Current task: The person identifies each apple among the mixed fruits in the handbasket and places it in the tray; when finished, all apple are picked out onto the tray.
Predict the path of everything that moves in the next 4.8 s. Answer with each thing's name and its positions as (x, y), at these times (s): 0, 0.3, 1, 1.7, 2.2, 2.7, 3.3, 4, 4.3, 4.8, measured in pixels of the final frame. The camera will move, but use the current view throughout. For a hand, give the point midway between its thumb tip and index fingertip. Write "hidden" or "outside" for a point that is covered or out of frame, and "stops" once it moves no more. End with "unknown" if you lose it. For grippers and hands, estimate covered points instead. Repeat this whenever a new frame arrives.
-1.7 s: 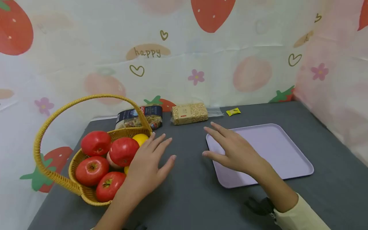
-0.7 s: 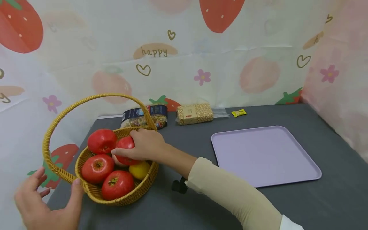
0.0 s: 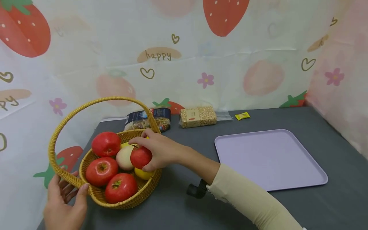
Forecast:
red apple: (141, 157) (141, 159) (156, 157) (205, 143) (222, 141) (224, 140) stops
right hand: (138, 154) (137, 156) (150, 153) (199, 142) (217, 141) (215, 139) (155, 141) (102, 142) (105, 142) (112, 146)

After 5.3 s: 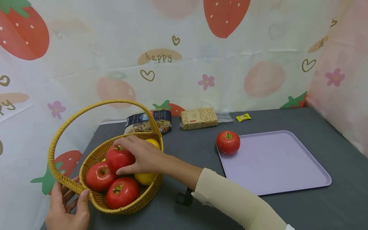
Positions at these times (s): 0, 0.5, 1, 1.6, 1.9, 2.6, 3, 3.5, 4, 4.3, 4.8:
red apple: (120, 159) (150, 156) (198, 143) (253, 130) (254, 137) stops
red apple: (102, 176) (102, 176) (102, 176) (102, 176) (102, 176) (102, 176) (102, 176) (100, 177) (99, 176) (98, 175) (119, 164)
right hand: (118, 156) (146, 154) (192, 142) (245, 129) (245, 136) (177, 150) (111, 172) (103, 176) (104, 176) (103, 175) (120, 166)

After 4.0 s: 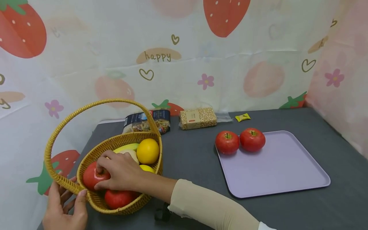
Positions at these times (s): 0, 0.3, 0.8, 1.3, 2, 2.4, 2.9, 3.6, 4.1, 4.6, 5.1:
red apple: (97, 176) (96, 175) (117, 165) (126, 163) (149, 154) (169, 153) (209, 141) (279, 115) (282, 132) (282, 133) (282, 135)
right hand: (102, 176) (101, 176) (118, 166) (127, 163) (148, 153) (169, 151) (206, 142) (270, 112) (271, 125) unknown

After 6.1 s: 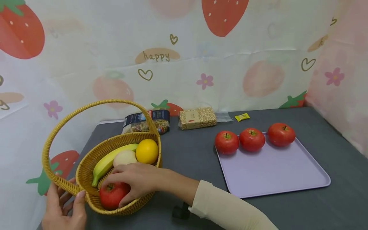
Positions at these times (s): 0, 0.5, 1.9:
red apple: (115, 194) (117, 191) (185, 163)
right hand: (115, 192) (117, 187) (182, 161)

